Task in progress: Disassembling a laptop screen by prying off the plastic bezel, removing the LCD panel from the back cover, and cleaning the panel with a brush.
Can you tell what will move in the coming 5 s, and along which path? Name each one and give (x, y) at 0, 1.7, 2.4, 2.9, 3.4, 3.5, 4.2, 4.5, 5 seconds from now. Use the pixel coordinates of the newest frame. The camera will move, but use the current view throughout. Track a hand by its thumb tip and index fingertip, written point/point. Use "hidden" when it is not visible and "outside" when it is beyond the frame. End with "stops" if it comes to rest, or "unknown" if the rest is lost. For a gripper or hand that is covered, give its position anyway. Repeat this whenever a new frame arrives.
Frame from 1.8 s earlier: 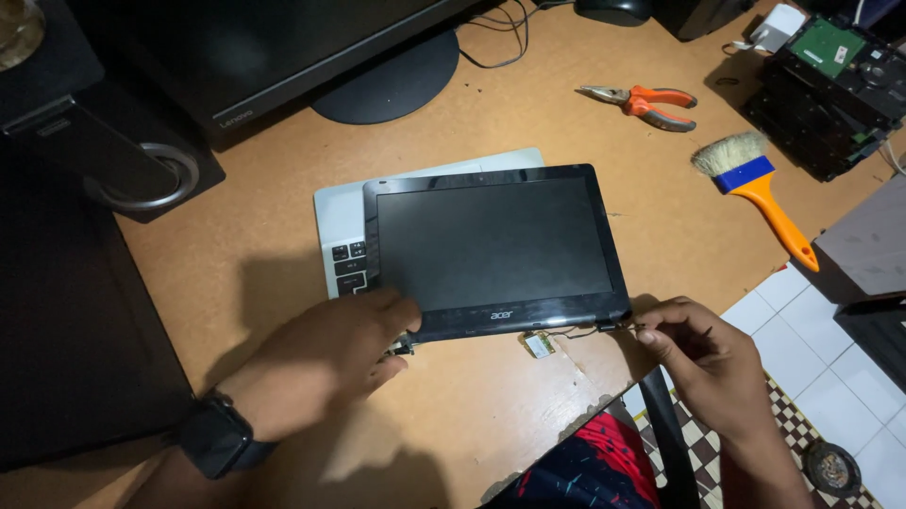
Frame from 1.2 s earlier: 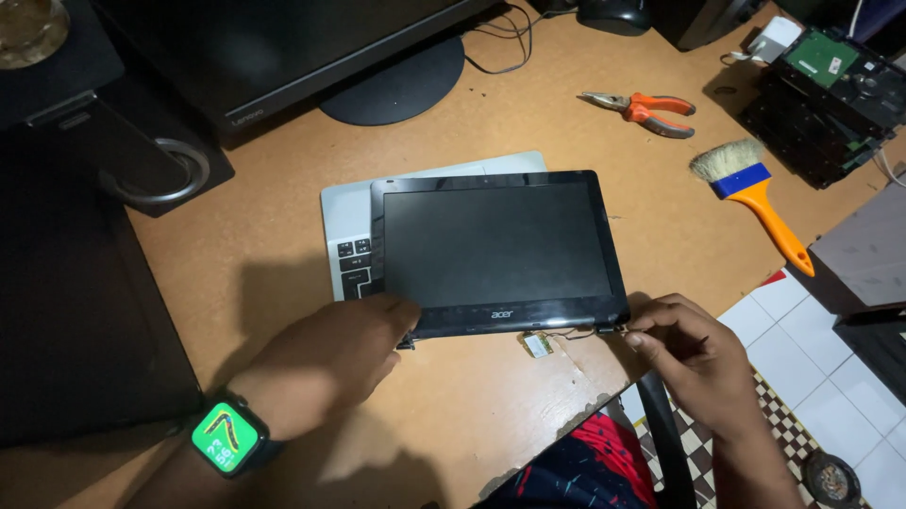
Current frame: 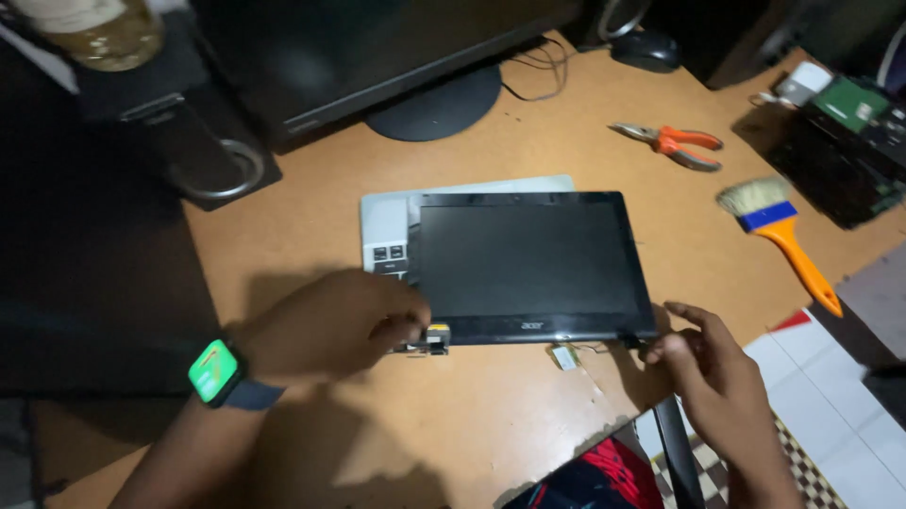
black Acer laptop screen assembly: (528, 266) hidden (857, 186) (894, 165) (805, 207) (776, 225) (556, 300) (532, 289) (546, 284)
silver laptop keyboard base: (389, 233) (486, 261) (532, 223) (539, 182) (540, 180) (535, 178) (550, 156) stops
left hand: (402, 323)/(398, 342) (466, 353)/(452, 255) (533, 305)/(512, 221) (561, 268)/(540, 192) (558, 255)/(536, 184) (554, 253)/(528, 185) (480, 316)/(486, 298) (480, 337)/(477, 303) (522, 357)/(520, 327)

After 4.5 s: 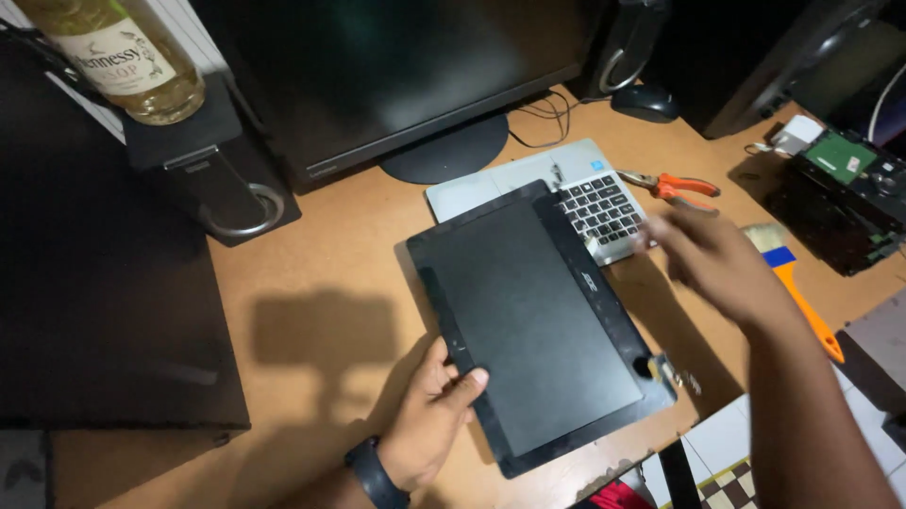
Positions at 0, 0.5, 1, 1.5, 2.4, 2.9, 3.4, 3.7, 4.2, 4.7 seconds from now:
black Acer laptop screen assembly: (535, 325) (549, 320) (553, 313) (559, 307) (548, 309) (547, 306) (544, 306) (543, 302) (543, 307) (547, 309)
small red screwdriver: hidden hidden hidden (721, 294) (697, 292) stops
left hand: (485, 371)/(483, 337) (525, 391)/(524, 361) (568, 424)/(579, 393) (584, 390)/(590, 398) (596, 397)/(590, 384) (596, 401)/(596, 381) (590, 402)/(579, 378) (591, 395)/(581, 368) (565, 383)/(574, 377) (526, 373)/(536, 376)
right hand: (651, 222)/(635, 250) (679, 330)/(664, 310) (672, 286)/(660, 271) (715, 300)/(722, 246) (611, 412)/(612, 380) (606, 396)/(613, 379) (603, 406)/(623, 392) (595, 403)/(612, 383) (608, 409)/(610, 386) (614, 410)/(621, 383)

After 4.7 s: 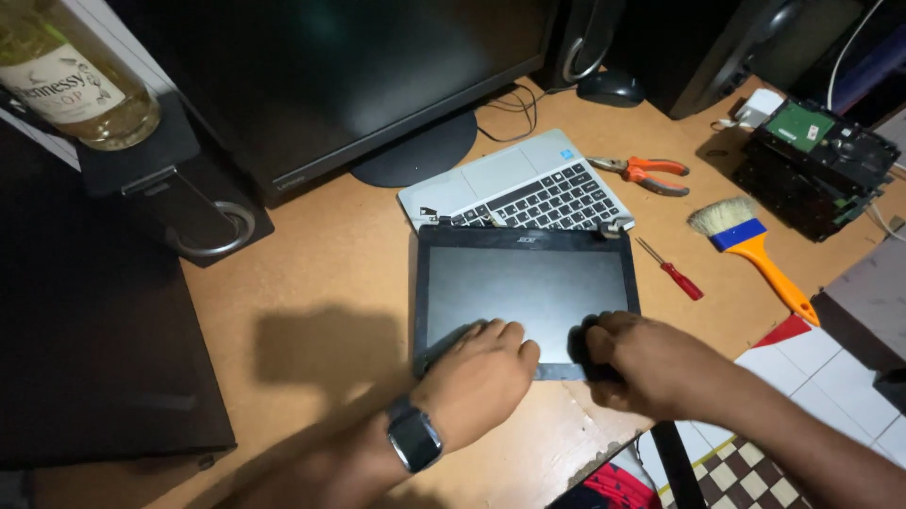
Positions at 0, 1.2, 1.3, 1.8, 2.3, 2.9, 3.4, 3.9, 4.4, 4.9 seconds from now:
left hand: (507, 365)/(518, 367) (519, 392)/(506, 381) (521, 394)/(504, 386) (520, 416)/(493, 394) (516, 416)/(499, 397) (511, 407)/(503, 397) stops
right hand: (599, 394)/(604, 367) (561, 385)/(566, 363) (561, 386)/(565, 367) (537, 395)/(543, 373) (538, 390)/(542, 373) (545, 390)/(545, 374) stops

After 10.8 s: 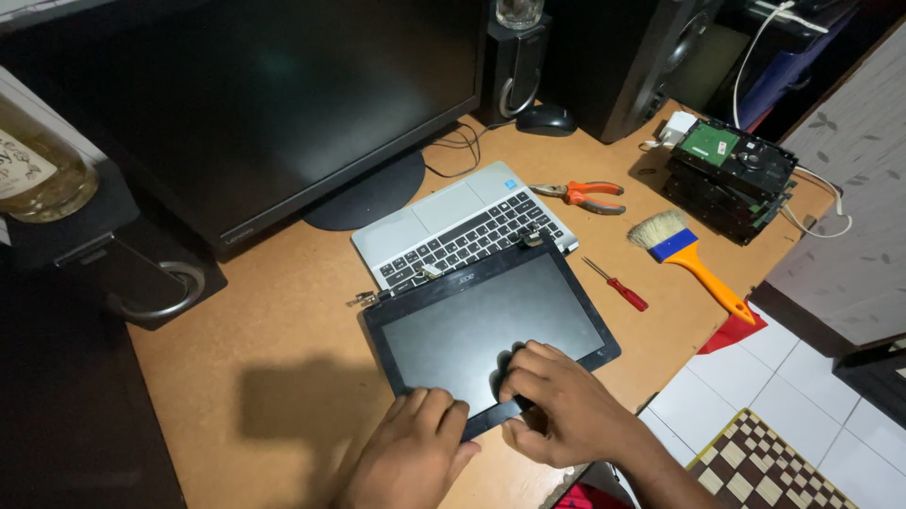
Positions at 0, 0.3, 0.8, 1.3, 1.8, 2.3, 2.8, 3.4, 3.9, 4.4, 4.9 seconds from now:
left hand: (476, 451)/(458, 422) (477, 431)/(456, 437) (469, 435)/(463, 429) (468, 428)/(465, 441) (486, 447)/(464, 434) (454, 469)/(436, 451) (485, 486)/(469, 438) (512, 484)/(494, 444) (484, 451)/(469, 463) (496, 440)/(490, 453) (506, 454)/(501, 452)
right hand: (508, 422)/(509, 402) (504, 420)/(507, 401) (506, 427)/(506, 404) (500, 433)/(500, 414) (489, 414)/(500, 409) (501, 407)/(507, 403) (498, 381)/(527, 389) (512, 408)/(525, 403) (494, 481)/(522, 446) (508, 471)/(537, 437) (519, 472)/(550, 449)

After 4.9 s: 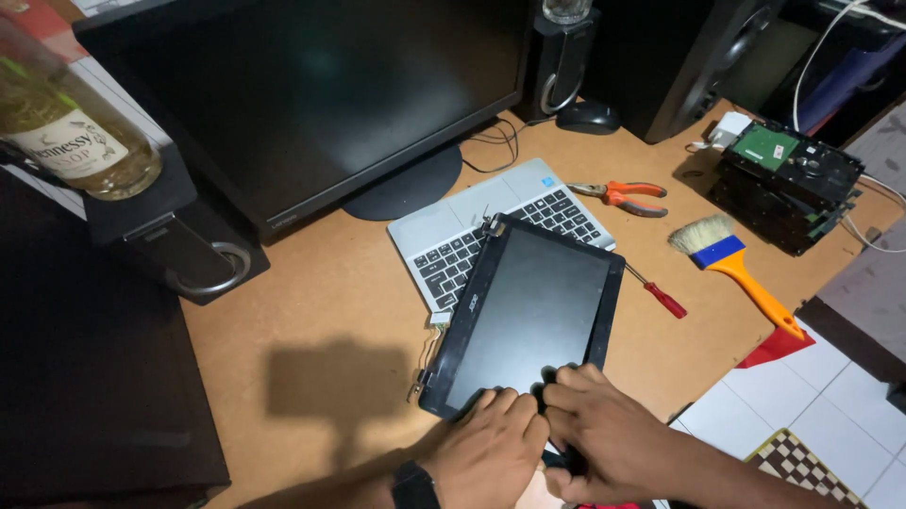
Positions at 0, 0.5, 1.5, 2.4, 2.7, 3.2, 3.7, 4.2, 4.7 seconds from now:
black Acer laptop screen assembly: (527, 328) (528, 333) (527, 339) (527, 346) (510, 368) (484, 364) (484, 356) (490, 361) (486, 365)
left hand: (530, 449)/(525, 446) (526, 454)/(515, 445) (509, 457)/(485, 427) (479, 501)/(513, 448) (528, 504)/(518, 471) (555, 505)/(543, 450) (573, 479)/(534, 425) (554, 467)/(540, 427) (564, 445)/(558, 409)
right hand: (543, 468)/(576, 448) (551, 466)/(572, 457) (571, 463)/(588, 455) (574, 454)/(569, 450) (587, 462)/(614, 446) (578, 437)/(588, 424) (560, 453)/(570, 432) (579, 389)/(604, 346) (589, 367)/(604, 332)

